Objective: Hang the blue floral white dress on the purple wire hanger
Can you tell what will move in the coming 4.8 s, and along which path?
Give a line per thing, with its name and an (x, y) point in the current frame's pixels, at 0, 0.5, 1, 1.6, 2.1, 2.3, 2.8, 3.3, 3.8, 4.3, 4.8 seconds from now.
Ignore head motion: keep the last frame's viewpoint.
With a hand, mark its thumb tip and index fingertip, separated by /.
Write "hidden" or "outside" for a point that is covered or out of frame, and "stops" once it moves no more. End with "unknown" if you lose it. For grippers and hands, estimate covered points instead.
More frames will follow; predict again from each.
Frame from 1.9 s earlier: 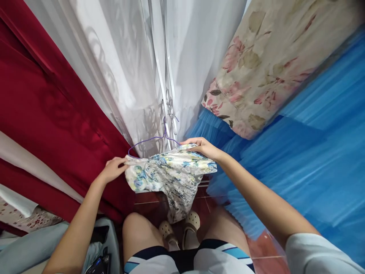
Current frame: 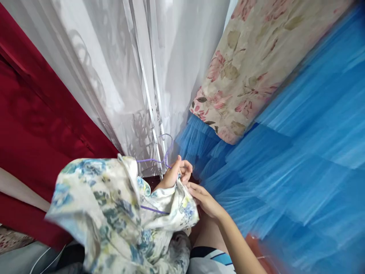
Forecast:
blue floral white dress: (123, 217) (155, 194) (165, 188) (156, 186) (157, 186) (156, 186) (164, 180) (164, 178) (167, 183) (166, 174) (178, 180)
purple wire hanger: (157, 179) (165, 152) (163, 156) stops
left hand: (179, 154)/(189, 169) (190, 129)/(198, 137) unknown
right hand: (188, 189)/(183, 191) (210, 171)/(202, 172) (216, 170)/(217, 168) (166, 188)/(165, 198) (162, 191)/(163, 199) (160, 193)/(162, 198) (168, 204)/(171, 213) (168, 155)/(167, 161) (169, 162)/(172, 168) (166, 175)/(170, 179) (183, 188)/(185, 193)

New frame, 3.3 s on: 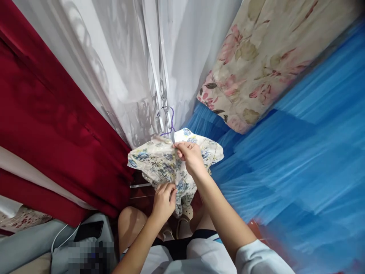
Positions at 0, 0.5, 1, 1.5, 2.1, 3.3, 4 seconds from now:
blue floral white dress: (171, 166) (174, 170) (173, 162) (184, 168) (208, 179) (209, 211) (172, 177)
left hand: (175, 192)/(177, 193) (171, 146)/(173, 147) (139, 138)/(141, 138) (156, 166)/(157, 166) (185, 178)/(185, 166) (163, 224)/(159, 229) (131, 158)/(136, 157)
right hand: (177, 143)/(175, 149) (177, 150)/(180, 157) (172, 163)/(176, 167) (190, 176)/(191, 181) (234, 172)/(231, 168) (227, 174)/(220, 179) (198, 161)/(197, 143)

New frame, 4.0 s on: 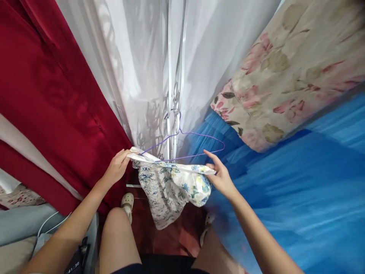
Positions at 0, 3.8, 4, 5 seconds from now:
blue floral white dress: (171, 186) (161, 194) (157, 181) (162, 170)
purple wire hanger: (181, 145) hidden (159, 163) (159, 163)
right hand: (203, 175)/(205, 154) (186, 221)/(180, 213) (173, 201)/(172, 197) (168, 186)/(169, 193)

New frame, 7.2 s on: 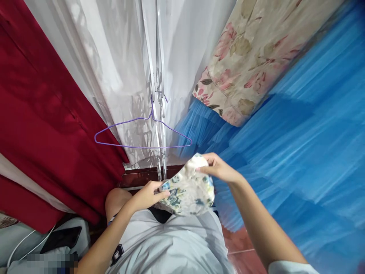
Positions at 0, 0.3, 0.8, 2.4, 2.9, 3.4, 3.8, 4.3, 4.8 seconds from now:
blue floral white dress: (188, 190) (181, 160) (156, 162) (152, 208) (148, 175) (159, 170) (159, 165) stops
purple wire hanger: (148, 133) (148, 133) (148, 133) (127, 179) (147, 155) (164, 135) stops
left hand: (170, 194)/(170, 195) (163, 168)/(161, 172) (107, 157)/(102, 155) (135, 145)/(136, 145) unknown
right hand: (196, 170)/(193, 168) (188, 126)/(188, 127) (177, 132)/(175, 135) (172, 168)/(166, 167) (208, 163)/(199, 166) (211, 140)/(208, 141) (161, 178)/(162, 189) (163, 185)/(165, 188) (165, 189)/(167, 196)

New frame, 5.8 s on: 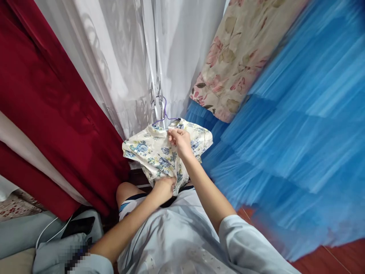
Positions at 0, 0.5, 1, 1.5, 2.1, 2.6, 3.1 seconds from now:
blue floral white dress: (164, 155) (166, 156) (176, 151) (168, 157) (184, 147) (183, 177) (165, 169)
left hand: (171, 185)/(176, 184) (154, 124)/(155, 126) (131, 145)/(131, 150) (143, 152)/(147, 153) (178, 146)/(177, 138) (175, 177)/(177, 162) (130, 161)/(127, 159)
right hand: (169, 131)/(169, 136) (169, 141)/(171, 145) (178, 161)/(181, 166) (178, 166)/(181, 163) (183, 144)/(180, 139) (177, 173)/(175, 174) (185, 147)/(180, 147)

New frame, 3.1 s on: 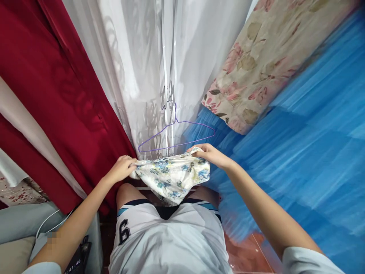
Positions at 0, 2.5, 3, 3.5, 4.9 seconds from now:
blue floral white dress: (170, 177) (172, 189) (163, 173) (159, 165) (163, 156)
purple wire hanger: (176, 135) hidden hidden (169, 128) (169, 128)
right hand: (193, 156)/(187, 154) (221, 229)/(196, 197) (187, 242)/(177, 219) (174, 184)/(175, 186) (169, 128)/(167, 135)

